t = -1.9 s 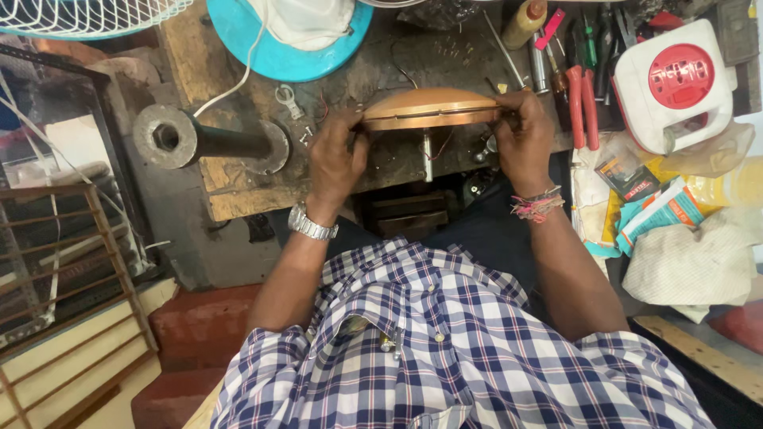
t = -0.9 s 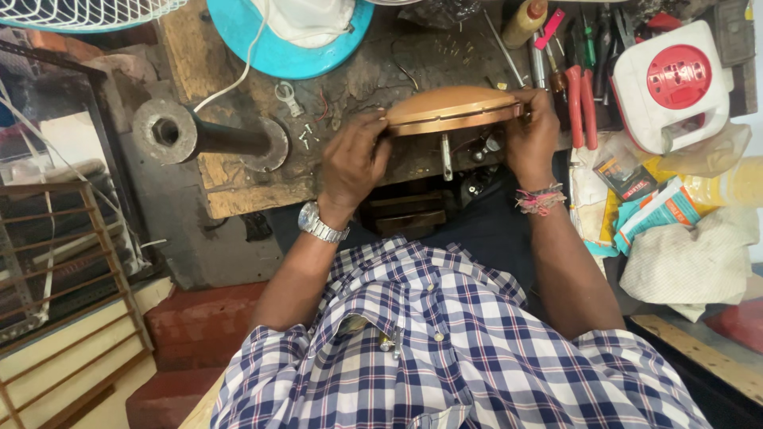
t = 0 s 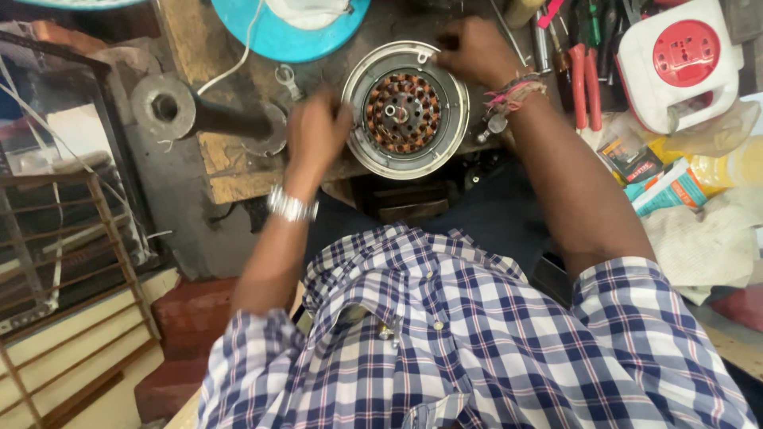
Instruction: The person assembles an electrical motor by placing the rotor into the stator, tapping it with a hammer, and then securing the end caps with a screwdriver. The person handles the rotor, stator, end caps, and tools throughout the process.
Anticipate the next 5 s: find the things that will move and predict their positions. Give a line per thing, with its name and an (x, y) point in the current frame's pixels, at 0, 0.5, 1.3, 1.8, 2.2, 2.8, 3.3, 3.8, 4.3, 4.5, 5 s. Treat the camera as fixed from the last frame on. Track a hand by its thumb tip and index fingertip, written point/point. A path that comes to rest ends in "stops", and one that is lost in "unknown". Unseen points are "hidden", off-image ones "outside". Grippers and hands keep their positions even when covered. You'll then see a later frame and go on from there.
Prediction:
copper-coloured metal ring: (405, 110) (409, 115) (410, 116) (407, 115) (407, 114) (412, 114) (411, 114) (412, 122) (411, 116) (413, 115) (435, 139)
left hand: (354, 115)/(344, 114) (386, 63)/(385, 55) (389, 57)/(385, 48) (390, 48)/(389, 46) (383, 80)/(369, 66) (390, 63)/(382, 54) (374, 82)/(369, 69) (397, 65)/(391, 54) (406, 56)/(401, 41) (413, 72)/(404, 49) (361, 142)/(366, 132)
right hand: (435, 61)/(442, 36) (439, 64)/(444, 57) (426, 64)/(431, 53) (417, 47)/(418, 44) (434, 65)/(438, 55) (419, 60)/(427, 45) (440, 76)/(450, 67) (434, 70)/(438, 60) (439, 72)/(441, 38) (448, 82)/(454, 58) (495, 130)/(503, 112)

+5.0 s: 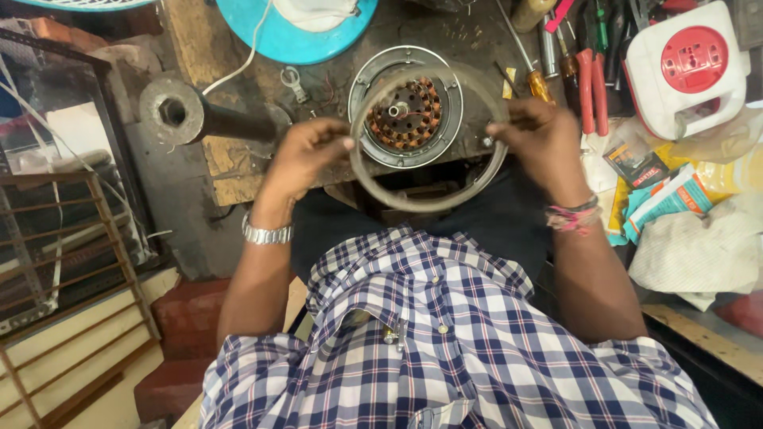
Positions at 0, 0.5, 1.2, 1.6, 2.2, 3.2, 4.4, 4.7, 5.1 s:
round metal motor end cover: (405, 107) (405, 107) (405, 107) (405, 107) (405, 107) (405, 107) (414, 113) (423, 112) (418, 99)
copper-wound stator with shaft: (404, 113) (404, 113) (404, 113) (404, 113) (404, 113) (404, 113) (414, 119) (425, 116) (420, 105)
copper-coloured metal ring: (429, 137) (487, 57) (499, 80) (494, 81) (516, 76) hidden hidden hidden hidden
ball-peen hammer with wooden handle: (494, 137) (494, 137) (494, 137) (494, 137) (494, 137) (494, 137) (589, 149) (519, 147) (682, 205)
left hand: (354, 142)/(360, 130) (390, 80)/(388, 57) (399, 72)/(397, 66) (388, 72)/(399, 52) (402, 80)/(404, 54) outside (445, 85)/(436, 101) (426, 72)/(423, 104) (435, 71)/(420, 98)
right hand: (490, 128)/(498, 110) (563, 91)/(572, 71) (594, 79)/(602, 82) (590, 75)/(600, 75) (607, 63)/(620, 54) (491, 202)/(493, 192) (527, 150)/(544, 127) (489, 154)/(498, 151) (559, 202)/(577, 171)

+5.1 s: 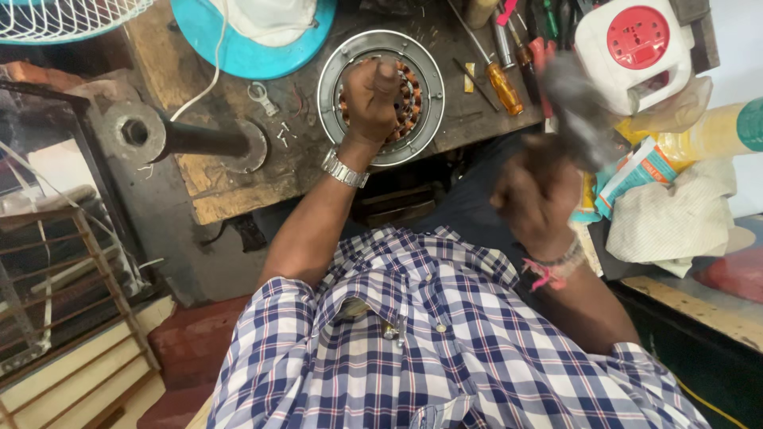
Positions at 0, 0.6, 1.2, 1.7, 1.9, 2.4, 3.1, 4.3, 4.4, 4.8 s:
round metal motor end cover: (380, 98) (391, 111) (386, 105) (383, 113) (383, 95) (384, 114) (368, 114) (383, 108) (386, 110) (385, 121)
copper-wound stator with shaft: (381, 102) (392, 114) (387, 108) (384, 115) (384, 97) (385, 115) (372, 113) (386, 109) (389, 112) (387, 122)
ball-peen hammer with wooden handle: (568, 131) (475, 120) (470, 126) (470, 115) (480, 101) (460, 125) (474, 104) (706, 98) (616, 80) (486, 83)
left hand: (388, 68)/(382, 97) (382, 90)/(387, 103) (383, 79)/(385, 99) (391, 99)/(391, 112) (390, 104)/(391, 119) (379, 85)/(389, 104) (404, 95)/(396, 103) (381, 89)/(389, 102) (383, 90)/(392, 103) (384, 80)/(394, 100)
right hand: (516, 175)/(528, 145) (461, 152)/(474, 155) (457, 149)/(467, 150) (466, 138)/(473, 134) (466, 144)/(480, 143) (452, 150)/(465, 154) (474, 124)/(474, 121) (600, 147)/(608, 102) (551, 105)/(554, 77) (477, 107)/(486, 111)

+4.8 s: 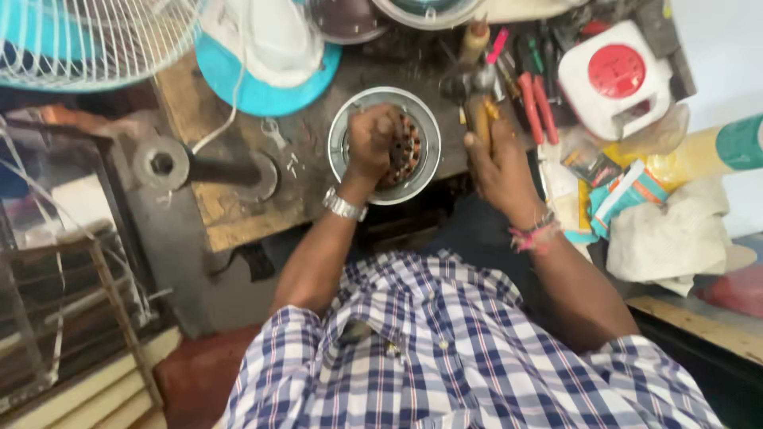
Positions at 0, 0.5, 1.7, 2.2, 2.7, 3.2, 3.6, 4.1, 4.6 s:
round metal motor end cover: (384, 145) (383, 139) (378, 133) (355, 138) (373, 127) (381, 130) (373, 135) (373, 133) (361, 133)
copper-wound stator with shaft: (386, 147) (385, 140) (381, 134) (358, 136) (377, 129) (383, 131) (375, 138) (377, 136) (365, 131)
ball-peen hammer with wooden handle: (477, 110) (468, 137) (510, 101) (449, 116) (478, 108) (620, 139) (469, 157) (480, 131) (459, 132)
left hand: (382, 109)/(392, 127) (382, 106)/(393, 126) (372, 106)/(388, 117) (394, 104)/(397, 111) (378, 96)/(391, 110) (375, 101)/(394, 109) (378, 95)/(390, 113) (369, 90)/(391, 105) (385, 88)/(398, 102)
right hand: (469, 131)/(478, 135) (460, 157)/(471, 163) (487, 135)/(494, 116) (445, 140)/(453, 132) (467, 138)/(475, 124) (557, 177)/(564, 142) (461, 181)/(466, 182) (466, 162)/(483, 139) (452, 154)/(458, 153)

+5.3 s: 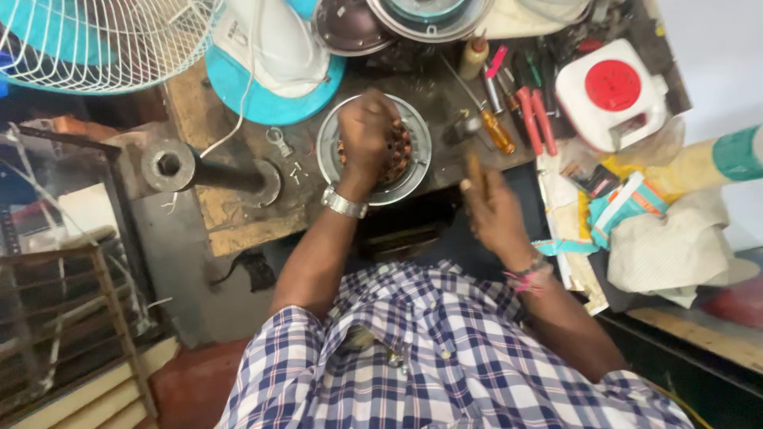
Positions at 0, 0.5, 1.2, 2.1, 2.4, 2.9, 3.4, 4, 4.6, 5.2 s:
round metal motor end cover: (374, 149) (377, 132) (373, 139) (375, 146) (381, 147) (383, 151) (382, 154) (379, 143) (375, 151) (381, 150)
ball-peen hammer with wooden handle: (471, 157) (462, 138) (481, 155) (598, 147) (452, 141) (675, 183) (467, 173) (688, 195) (591, 159) (608, 165)
left hand: (385, 91)/(389, 112) (382, 95)/(402, 109) (364, 96)/(389, 109) (368, 93)/(389, 112) (387, 114)/(405, 119) (375, 108)/(401, 119) (371, 97)/(394, 111) (362, 100)/(396, 108) (350, 85)/(384, 102) (357, 88)/(389, 101)
right hand: (463, 167)/(467, 155) (465, 167)/(470, 166) (471, 189)/(476, 185) (520, 196)/(541, 158) (459, 162)/(467, 162) (562, 205)/(581, 154) (461, 197)/(465, 190) (571, 214)/(590, 174) (531, 211)/(538, 181) (540, 215)/(542, 191)

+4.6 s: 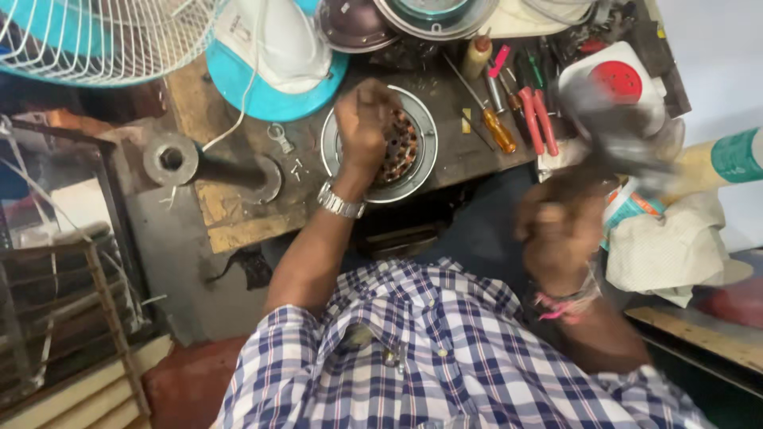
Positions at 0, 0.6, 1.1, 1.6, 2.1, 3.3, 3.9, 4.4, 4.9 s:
round metal motor end cover: (379, 144) (386, 143) (377, 125) (386, 136) (402, 148) (402, 148) (388, 148) (461, 99) (431, 10)
copper-wound stator with shaft: (381, 145) (388, 145) (380, 125) (388, 137) (411, 137) (344, 154) (327, 174) (331, 173) (376, 156)
ball-peen hammer with wooden handle: (600, 155) (616, 159) (465, 205) (492, 211) (510, 218) (495, 168) (492, 157) stops
left hand: (356, 77)/(389, 94) (362, 80)/(394, 93) (366, 77)/(396, 90) (361, 93)/(368, 94) (359, 75)/(394, 100) (267, 117)/(318, 123) (249, 144)/(302, 151) (260, 142)/(311, 147) (333, 111)/(370, 126)
right hand: (537, 206)/(545, 177) (547, 211)/(549, 187) (462, 236)/(463, 233) (468, 241)/(473, 233) (468, 242)/(473, 235) (490, 200)/(502, 175) (421, 178)/(414, 185) (509, 143)/(497, 144) (482, 4)/(460, 21)

